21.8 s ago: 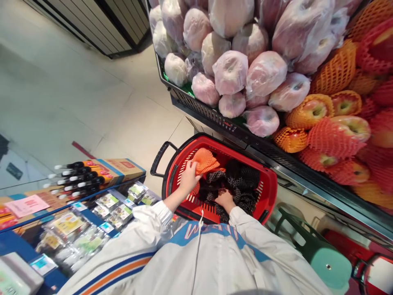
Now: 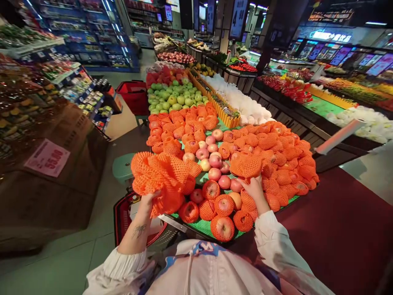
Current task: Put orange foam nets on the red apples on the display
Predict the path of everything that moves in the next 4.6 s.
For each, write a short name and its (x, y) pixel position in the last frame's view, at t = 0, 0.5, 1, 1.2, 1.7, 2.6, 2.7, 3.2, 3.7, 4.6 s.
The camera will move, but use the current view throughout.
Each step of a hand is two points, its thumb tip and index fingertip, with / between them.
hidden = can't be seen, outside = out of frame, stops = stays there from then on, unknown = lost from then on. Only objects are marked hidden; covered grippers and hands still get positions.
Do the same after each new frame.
large bunch of orange foam nets: (165, 177) (202, 155) (227, 141) stops
small bunch of orange foam nets: (246, 166) (248, 177) (256, 179) (253, 179) (217, 196) (202, 187) (198, 188) (193, 182) (193, 182) (192, 178)
single orange foam net: hidden hidden hidden hidden hidden (225, 204) (226, 203) (224, 202) (216, 209) hidden
right hand: (239, 178)/(245, 176) (246, 183)/(250, 185) (254, 183)/(257, 185) (254, 186)/(253, 183) (217, 207)/(218, 204) (227, 210)/(229, 197) (228, 207)/(232, 202) (226, 215)/(226, 204) (224, 214)/(221, 214) (237, 201)/(232, 194)

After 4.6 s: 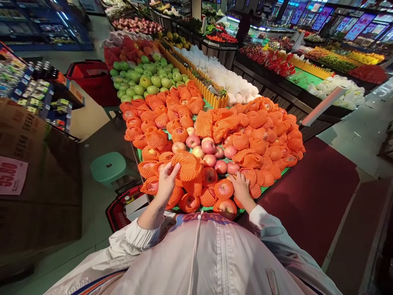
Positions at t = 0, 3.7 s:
right hand: (235, 182)/(229, 177) (217, 205)/(220, 204)

